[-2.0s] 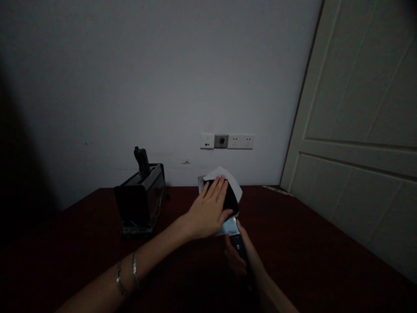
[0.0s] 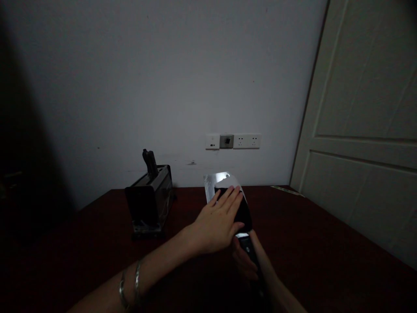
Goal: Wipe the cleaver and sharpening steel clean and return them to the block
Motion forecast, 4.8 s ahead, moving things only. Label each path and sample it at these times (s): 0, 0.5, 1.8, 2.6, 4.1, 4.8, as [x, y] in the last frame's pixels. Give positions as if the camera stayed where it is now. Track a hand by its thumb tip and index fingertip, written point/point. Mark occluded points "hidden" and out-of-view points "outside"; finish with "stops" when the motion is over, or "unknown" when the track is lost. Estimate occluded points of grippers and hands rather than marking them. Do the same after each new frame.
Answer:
steel cleaver with black handle: [241, 235] [238, 232] [237, 222] [236, 229] [231, 226] [232, 224]
black and white wiping cloth: [235, 202] [234, 200] [222, 188] [231, 192] [214, 179] [213, 180]
left hand: [242, 224]/[244, 195] [238, 221]/[240, 193] [226, 210]/[225, 185] [234, 214]/[235, 186] [218, 188]/[215, 167] [216, 189]/[214, 168]
right hand: [240, 222]/[238, 253] [238, 221]/[236, 252] [244, 221]/[237, 243] [239, 221]/[239, 253] [240, 221]/[234, 251] [242, 221]/[238, 251]

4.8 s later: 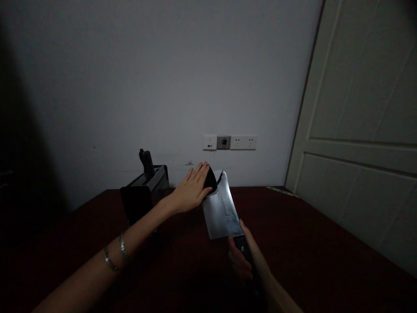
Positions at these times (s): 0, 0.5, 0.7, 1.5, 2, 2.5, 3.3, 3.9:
steel cleaver with black handle: [227, 223] [230, 220] [232, 222] [223, 211] [222, 207] [218, 200] [216, 198] [214, 199]
black and white wiping cloth: [208, 179] [208, 182] [219, 192] [193, 221] [194, 252] [187, 239] stops
left hand: [211, 188]/[210, 168] [210, 195]/[210, 173] [217, 214]/[225, 192] [188, 221]/[191, 214] [199, 224]/[205, 242] [205, 228]/[215, 239] [211, 211]/[224, 220] [210, 210]/[218, 234]
right hand: [236, 220]/[232, 248] [238, 217]/[239, 249] [238, 215]/[235, 244] [235, 212]/[227, 235] [230, 208]/[225, 229] [222, 202]/[216, 218] [217, 207]/[212, 220] [216, 209]/[208, 223]

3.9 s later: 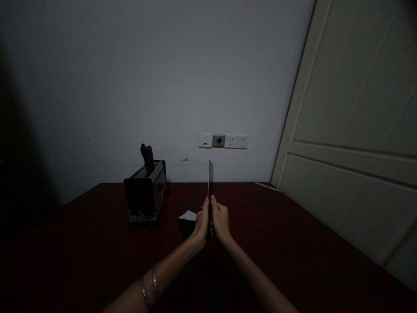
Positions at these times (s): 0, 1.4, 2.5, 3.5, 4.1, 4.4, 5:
steel cleaver with black handle: [210, 190] [192, 197] [195, 203] [188, 205] [186, 208] [194, 200] [191, 206]
black and white wiping cloth: [187, 223] [197, 246] [195, 174] [191, 199] [188, 205] [197, 177] [194, 193]
left hand: [207, 199]/[214, 219] [184, 203]/[186, 226] [188, 210]/[185, 234] [184, 206]/[182, 228] [183, 205]/[181, 226] [186, 205]/[183, 229] [187, 208]/[186, 232]
right hand: [213, 197]/[205, 210] [197, 228]/[195, 212] [200, 174]/[193, 165] [191, 204]/[182, 195] [192, 208]/[180, 199] [197, 183]/[189, 175] [197, 198]/[186, 189]

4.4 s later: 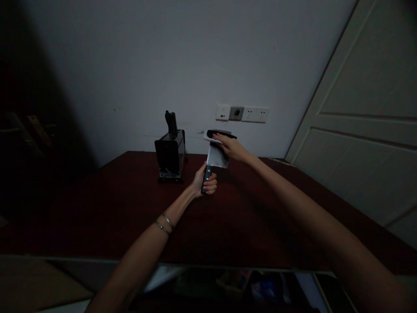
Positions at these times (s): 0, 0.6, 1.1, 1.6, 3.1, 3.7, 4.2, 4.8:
steel cleaver with black handle: [215, 158] [213, 163] [214, 153] [212, 163] [217, 153] [214, 143] [214, 159] [223, 163]
black and white wiping cloth: [220, 136] [217, 149] [212, 163] [218, 148] [217, 166] [214, 154] [219, 136] [224, 132]
left hand: [208, 163]/[207, 178] [208, 165]/[209, 181] [207, 166]/[208, 181] [207, 166]/[208, 183] [212, 171]/[210, 185] [207, 165]/[207, 182] [208, 165]/[208, 183] [213, 168]/[214, 187]
right hand: [218, 145]/[210, 138] [217, 157]/[208, 149] [214, 171]/[203, 162] [216, 157]/[208, 148] [221, 175]/[209, 166] [216, 164]/[204, 155] [221, 146]/[210, 137] [223, 141]/[213, 133]

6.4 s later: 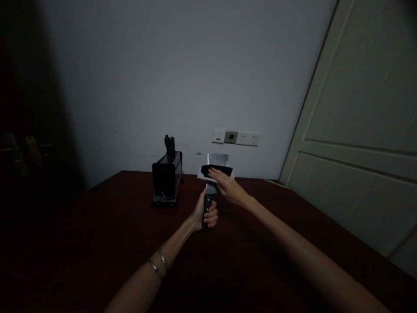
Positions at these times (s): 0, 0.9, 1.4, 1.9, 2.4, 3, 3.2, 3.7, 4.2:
steel cleaver with black handle: [212, 188] [213, 174] [213, 170] [220, 187] [214, 175] [216, 184] [220, 185] [218, 191] [217, 193]
black and white wiping cloth: [216, 173] [212, 185] [213, 179] [221, 154] [215, 186] [233, 156] [232, 148] [226, 175] [224, 176]
left hand: [207, 191]/[208, 211] [208, 191]/[208, 210] [207, 189]/[208, 208] [212, 192]/[213, 215] [209, 192]/[208, 210] [207, 190]/[208, 211] [209, 191]/[211, 212] [215, 195]/[212, 212] [224, 208]/[214, 212]
right hand: [216, 184]/[206, 175] [217, 194]/[203, 185] [217, 188]/[204, 179] [223, 159]/[216, 150] [219, 196]/[206, 187] [238, 150]/[234, 142] [236, 155]/[231, 142] [222, 187]/[219, 186] [219, 192]/[215, 189]

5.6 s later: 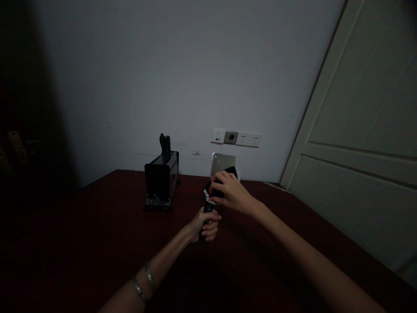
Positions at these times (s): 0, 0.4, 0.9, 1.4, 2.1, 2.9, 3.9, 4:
steel cleaver with black handle: [212, 199] [209, 197] [210, 199] [210, 200] [214, 200] [215, 199] [222, 193] [221, 193]
black and white wiping cloth: [222, 182] [220, 180] [220, 183] [219, 184] [226, 186] [225, 184] [251, 187] [250, 194]
left hand: [220, 218]/[209, 221] [218, 214]/[206, 220] [220, 217]/[209, 222] [220, 217]/[207, 223] [222, 220]/[210, 223] [222, 219]/[208, 223] [209, 201]/[218, 219] [209, 201]/[218, 217]
right hand: [211, 200]/[211, 193] [211, 198]/[211, 192] [208, 199]/[209, 191] [206, 199]/[208, 192] [211, 202]/[213, 196] [213, 201]/[213, 196] [260, 177]/[257, 181] [259, 181]/[257, 186]

